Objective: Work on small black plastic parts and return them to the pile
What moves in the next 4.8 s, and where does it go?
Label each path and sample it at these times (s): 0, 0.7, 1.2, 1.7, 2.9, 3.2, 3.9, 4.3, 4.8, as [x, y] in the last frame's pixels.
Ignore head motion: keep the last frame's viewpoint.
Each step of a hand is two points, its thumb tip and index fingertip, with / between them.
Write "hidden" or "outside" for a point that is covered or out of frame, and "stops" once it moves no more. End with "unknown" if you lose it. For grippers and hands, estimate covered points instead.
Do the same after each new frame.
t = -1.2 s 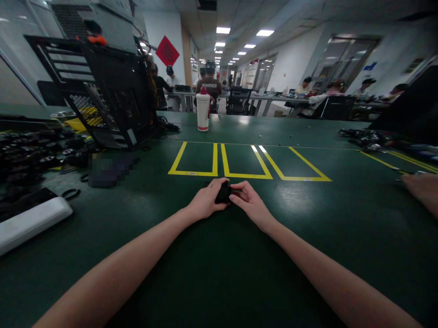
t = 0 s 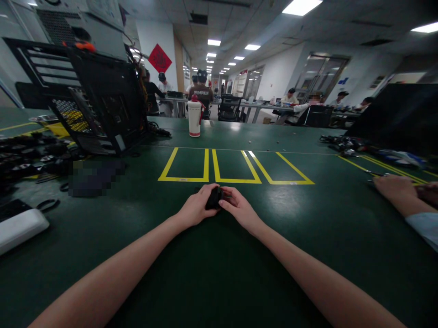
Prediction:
small black plastic housing: [214, 199] [213, 198] [213, 198] [205, 195] outside outside [48, 282] [194, 204] [211, 198]
ribbed black plastic part: [224, 196] [225, 199] [223, 197] [226, 200] [280, 257] [306, 284] [308, 288] [271, 263] hidden
left hand: [218, 210]/[220, 186] [218, 210]/[220, 186] [217, 209]/[218, 186] [212, 207]/[210, 184] outside/[87, 306] outside [58, 285]/[78, 259] [197, 215]/[204, 195] [218, 209]/[218, 188]
right hand: [222, 203]/[221, 191] [222, 209]/[223, 195] [223, 204]/[224, 193] [222, 207]/[224, 191] outside/[131, 286] [285, 277]/[286, 256] [290, 281]/[286, 264] [258, 262]/[248, 251] [216, 199]/[215, 193]

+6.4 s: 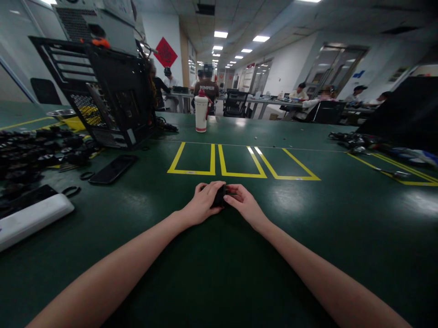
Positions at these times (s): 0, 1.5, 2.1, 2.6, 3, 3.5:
small black plastic housing: [219, 197] [91, 147] [218, 192] [223, 189] [223, 193] [222, 193]
ribbed black plastic part: hidden [213, 191] [230, 192] [234, 190] hidden hidden
left hand: [221, 207]/[227, 184] [89, 146]/[99, 148] [228, 207]/[222, 183] [229, 201]/[230, 178] [230, 204]/[231, 183] [227, 205]/[229, 183]

